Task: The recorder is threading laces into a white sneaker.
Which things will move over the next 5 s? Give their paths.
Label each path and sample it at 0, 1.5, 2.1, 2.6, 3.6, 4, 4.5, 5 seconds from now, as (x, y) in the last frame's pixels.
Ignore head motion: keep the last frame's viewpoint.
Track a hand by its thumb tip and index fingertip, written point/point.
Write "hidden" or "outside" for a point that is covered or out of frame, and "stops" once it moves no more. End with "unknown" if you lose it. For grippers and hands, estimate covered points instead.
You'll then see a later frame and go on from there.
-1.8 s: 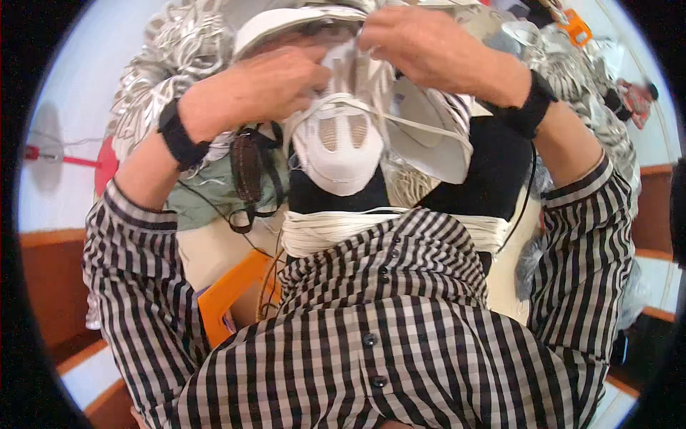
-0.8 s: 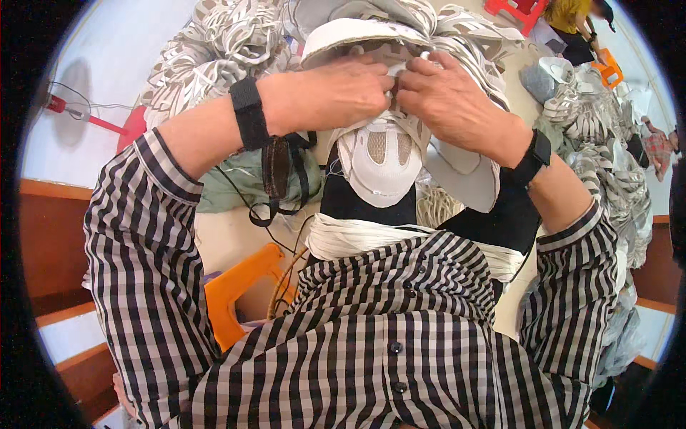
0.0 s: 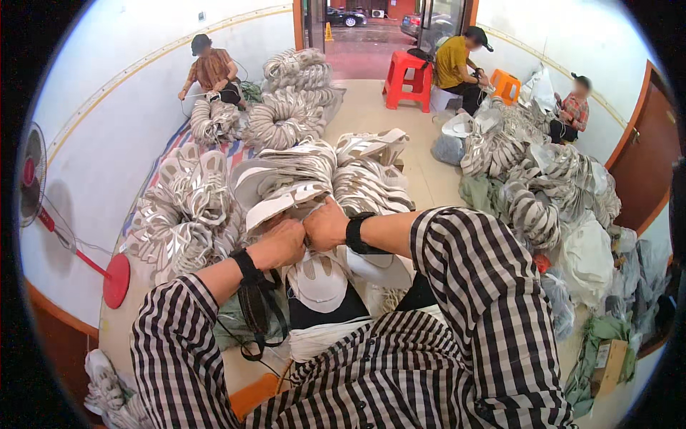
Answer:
flat white shoelace: hidden hidden (320, 241) (320, 244) (300, 243) (302, 241) (311, 242) (314, 241)
left hand: (299, 244)/(297, 242) (511, 153)/(508, 154) (300, 248)/(295, 242) (301, 243)/(297, 239) (172, 258)/(169, 255) (172, 251)/(173, 248) (303, 259)/(298, 252) (305, 257)/(301, 249)
right hand: (315, 240)/(316, 232) (333, 244)/(332, 235) (346, 252)/(350, 253) (340, 245)/(344, 244) (335, 239)/(329, 236) (334, 232)/(325, 225) (324, 224)/(325, 222) (320, 221)/(319, 216)

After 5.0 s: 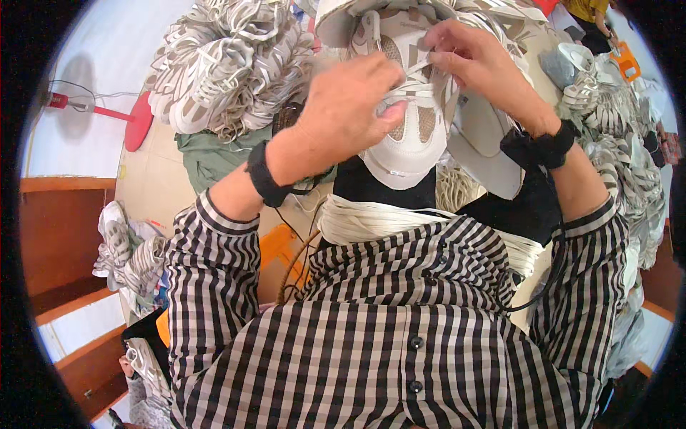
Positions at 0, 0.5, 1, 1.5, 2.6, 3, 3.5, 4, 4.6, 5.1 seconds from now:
left hand: (392, 100)/(391, 85) (387, 51)/(391, 42) (389, 67)/(395, 56) (391, 76)/(391, 64) (380, 72)/(375, 73) (377, 69)/(378, 69) (387, 60)/(387, 67) (380, 65)/(378, 69) (376, 67)/(377, 69) (378, 74)/(381, 73)
right hand: (434, 57)/(431, 50) (435, 98)/(432, 83) (431, 89)/(432, 80) (442, 78)/(442, 75) (537, 249)/(530, 233) (536, 299)/(539, 292) (472, 140)/(468, 131) (456, 54)/(447, 63) (457, 39)/(446, 44) (433, 84)/(431, 73)

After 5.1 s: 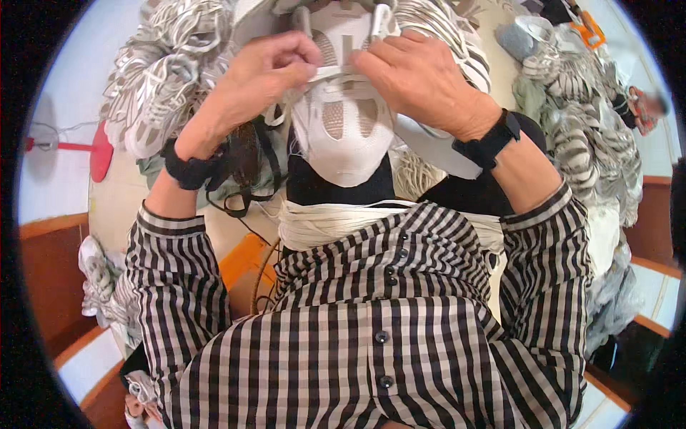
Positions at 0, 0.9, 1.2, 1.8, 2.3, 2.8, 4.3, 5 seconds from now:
flat white shoelace: (338, 74) (344, 75) (344, 75) (344, 75) (343, 73) (346, 76) (348, 74) (323, 79)
left hand: (311, 71)/(315, 69) (314, 66)/(322, 45) (468, 162)/(459, 102) (455, 156)/(460, 135) (300, 71)/(307, 55) (318, 72)/(316, 61) (320, 56)/(319, 51) (263, 73)/(272, 63)
right hand: (371, 72)/(367, 61) outside outside (337, 43)/(333, 27) (392, 67)/(389, 61) (384, 64)/(379, 54) (378, 84)/(380, 82) (371, 95)/(371, 74)

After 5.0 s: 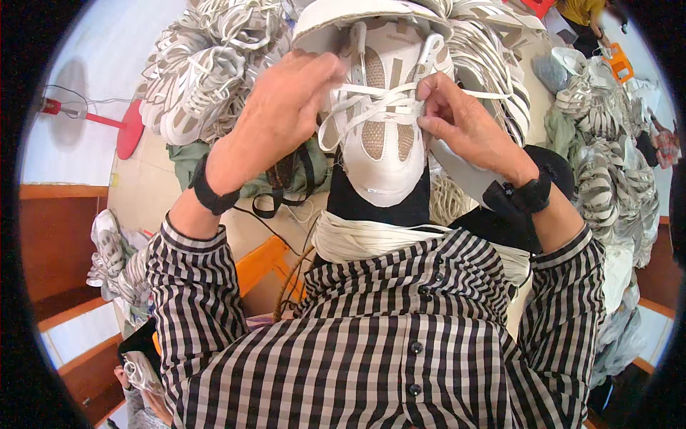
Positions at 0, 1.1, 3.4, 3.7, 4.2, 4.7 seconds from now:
white sneaker upper with beige mesh: (389, 112) (402, 111) stops
flat white shoelace: (384, 100) (404, 97) (407, 94) (405, 94) (398, 94) (407, 90)
left hand: (326, 84)/(336, 75) (369, 90)/(382, 77) (379, 111)/(366, 102) (347, 92)/(349, 82) (361, 92)/(361, 77) (361, 86)/(361, 76)
right hand: (425, 121)/(427, 101) (436, 90)/(438, 85) (566, 46)/(563, 40) (469, 102)/(467, 84) (435, 94)/(438, 80) (460, 87)/(455, 70)

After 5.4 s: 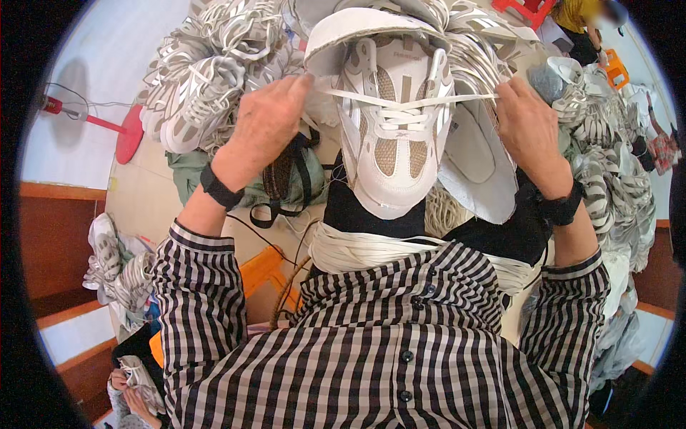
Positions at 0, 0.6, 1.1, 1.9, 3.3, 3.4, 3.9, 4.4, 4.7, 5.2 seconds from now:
flat white shoelace: (402, 108) (402, 108) (399, 107) (410, 123) (386, 102) (387, 104) (395, 110) (400, 112) stops
left hand: (296, 99)/(309, 82) (244, 116)/(248, 107) (212, 127)/(213, 119) (78, 184)/(79, 190) (132, 168)/(132, 158) (159, 154)/(164, 141) (348, 97)/(350, 91) (361, 97)/(360, 89) (357, 97)/(355, 89) (362, 102)/(382, 82)
right hand: (503, 103)/(507, 103) (538, 115)/(537, 112) (580, 125)/(575, 122) (650, 237)/(653, 227) (441, 105)/(446, 106) (441, 106)/(446, 107) (444, 108)/(451, 104) (449, 103)/(444, 96) (441, 102)/(440, 96) (439, 103)/(438, 104)

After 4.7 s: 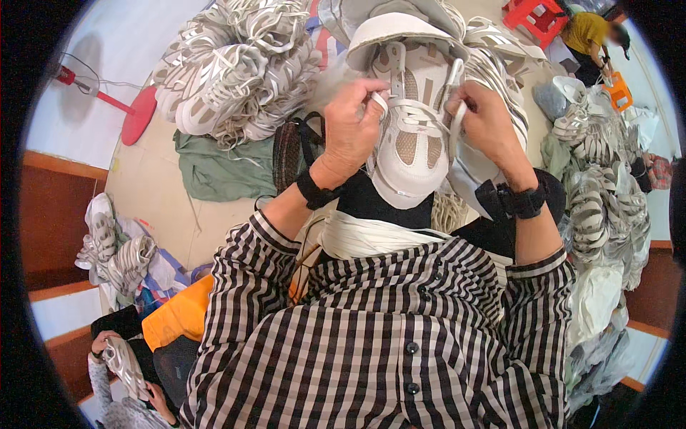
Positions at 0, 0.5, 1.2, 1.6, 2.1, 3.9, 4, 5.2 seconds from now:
flat white shoelace: (418, 112) (420, 113) (417, 114) (417, 114) (415, 114) (441, 129) (441, 129) (424, 152)
left hand: (382, 94)/(381, 87) (387, 99)/(407, 82) (395, 95)/(404, 82) (389, 90)/(399, 93) (389, 110)/(386, 102) (462, 179)/(453, 176) (461, 181)/(453, 179) (440, 248)/(442, 246)
right hand: (456, 106)/(455, 102) (454, 108)/(453, 108) (454, 101)/(449, 88) (455, 106)/(447, 95) (446, 113)/(446, 107) (496, 182)/(498, 175) (493, 192)/(495, 185) (444, 228)/(447, 218)

